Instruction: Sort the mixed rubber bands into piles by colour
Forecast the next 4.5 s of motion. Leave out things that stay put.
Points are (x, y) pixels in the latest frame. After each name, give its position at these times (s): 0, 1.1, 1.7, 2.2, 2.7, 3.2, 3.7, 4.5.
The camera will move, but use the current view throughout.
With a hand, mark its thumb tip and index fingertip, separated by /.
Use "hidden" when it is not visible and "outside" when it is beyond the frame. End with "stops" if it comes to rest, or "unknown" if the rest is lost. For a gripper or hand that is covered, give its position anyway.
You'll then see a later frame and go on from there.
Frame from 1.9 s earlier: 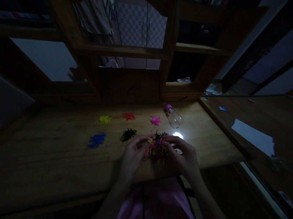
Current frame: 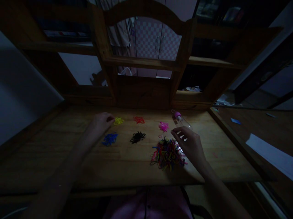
pink rubber band: (160, 136) (162, 129) hidden hidden hidden hidden hidden hidden
red rubber band: hidden hidden (179, 143) (155, 124) hidden hidden hidden hidden
left hand: (117, 120)/(116, 121) (162, 129)/(163, 131) (160, 164)/(163, 167) (162, 161)/(165, 162) (162, 159)/(165, 162) (162, 158)/(165, 161) (161, 158)/(164, 161) (161, 157)/(161, 155)
right hand: (174, 133)/(173, 133) (190, 151)/(188, 150) (180, 143)/(180, 143) (158, 127)/(155, 126) (169, 144)/(162, 140) (169, 140)/(166, 139) (170, 141)/(168, 139) (161, 155)/(162, 150)

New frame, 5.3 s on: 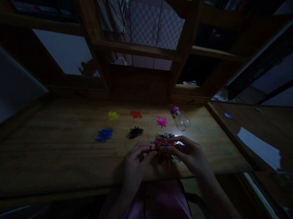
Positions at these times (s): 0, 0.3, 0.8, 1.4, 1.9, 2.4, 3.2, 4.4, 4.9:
black rubber band: (152, 148) (134, 139) (136, 142) stops
red rubber band: hidden hidden (158, 146) (122, 116) hidden hidden hidden hidden hidden
left hand: (154, 151)/(152, 152) (137, 140)/(137, 139) (134, 149)/(135, 149) (135, 152)/(136, 152) (148, 146)/(152, 141) (152, 143)/(155, 145) (157, 148)/(159, 147) (158, 146)/(160, 145) (161, 143)/(158, 143)
right hand: (169, 149)/(169, 142) (168, 147)/(169, 142) (164, 146)/(163, 142) (125, 119)/(122, 118) (187, 141)/(184, 138) (178, 142)/(174, 138) (180, 142)/(180, 140) (185, 146)/(183, 146) (185, 146)/(182, 146)

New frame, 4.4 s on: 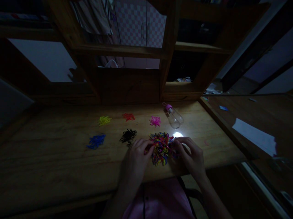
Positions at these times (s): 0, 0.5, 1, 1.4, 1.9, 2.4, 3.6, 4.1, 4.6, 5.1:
red rubber band: (155, 144) (153, 142) (150, 140) (130, 116) hidden hidden hidden hidden hidden hidden
red rubber band: hidden hidden hidden hidden hidden hidden (170, 137) (169, 129) (130, 115) hidden
left hand: (153, 146)/(154, 146) (153, 143)/(151, 143) (152, 140)/(151, 141) (132, 120)/(134, 120) (158, 130)/(161, 131) (162, 137)/(164, 140) (171, 139)/(170, 142) (169, 131)/(168, 131) (131, 114)/(132, 115) (154, 143)/(155, 142)

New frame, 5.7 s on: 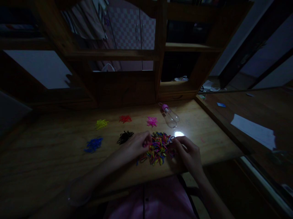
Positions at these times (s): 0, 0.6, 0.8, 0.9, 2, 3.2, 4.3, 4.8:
red rubber band: (150, 144) (151, 141) (152, 139) (152, 139) (153, 138) (150, 136) (114, 127) (116, 124)
pink rubber band: hidden hidden hidden hidden (154, 137) (155, 129) hidden hidden
left hand: (147, 147)/(151, 144) (152, 144)/(155, 140) (153, 142)/(155, 138) (154, 142)/(154, 138) (152, 139)/(155, 138) (147, 134)/(150, 135) (151, 117)/(154, 113) (112, 122)/(117, 125)
right hand: (176, 141)/(174, 143) (176, 142)/(174, 144) (175, 141)/(173, 143) (170, 141)/(169, 141) (156, 143)/(153, 134) (156, 128)/(156, 128) (175, 121)/(172, 123) (183, 133)/(180, 135)

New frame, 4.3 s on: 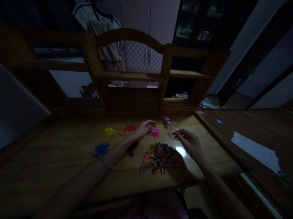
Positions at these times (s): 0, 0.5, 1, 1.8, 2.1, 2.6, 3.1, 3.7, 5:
red rubber band: (121, 134) (123, 132) (130, 129) hidden hidden hidden hidden hidden hidden
blue rubber band: (140, 171) (140, 171) (140, 171) (145, 171) (112, 154) hidden hidden hidden hidden
black rubber band: hidden (151, 168) (151, 168) (151, 168) (151, 168) (151, 168) (153, 165) (140, 143) hidden
left hand: (154, 128)/(158, 124) (120, 130)/(124, 133) (128, 130)/(131, 132) (139, 172)/(141, 175) (111, 157)/(110, 158) (145, 174)/(145, 169) (147, 175)/(147, 178) (136, 155)/(140, 150) (147, 165)/(151, 165)
right hand: (176, 133)/(174, 135) (183, 144)/(180, 146) (184, 145)/(181, 147) (183, 145)/(181, 147) (182, 146)/(181, 148) (182, 146)/(180, 148) (182, 147)/(180, 148) (177, 151)/(173, 147) (174, 143)/(173, 143)

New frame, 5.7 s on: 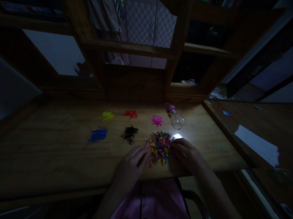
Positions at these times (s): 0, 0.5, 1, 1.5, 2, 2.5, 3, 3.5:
black rubber band: hidden hidden hidden (175, 143) (171, 144) (168, 147) (167, 142) (149, 129)
left hand: (148, 154)/(151, 155) (148, 155)/(151, 155) (148, 154)/(151, 155) (148, 155)/(151, 156) (155, 152)/(158, 143) (164, 150)/(168, 147) (160, 144)/(163, 143) (154, 156)/(158, 154)
right hand: (176, 149)/(169, 146) (177, 149)/(172, 147) (179, 149)/(177, 144) (181, 146)/(177, 140) (177, 148)/(175, 144) (173, 150)/(171, 145) (174, 146)/(171, 143) (153, 130)/(151, 126)

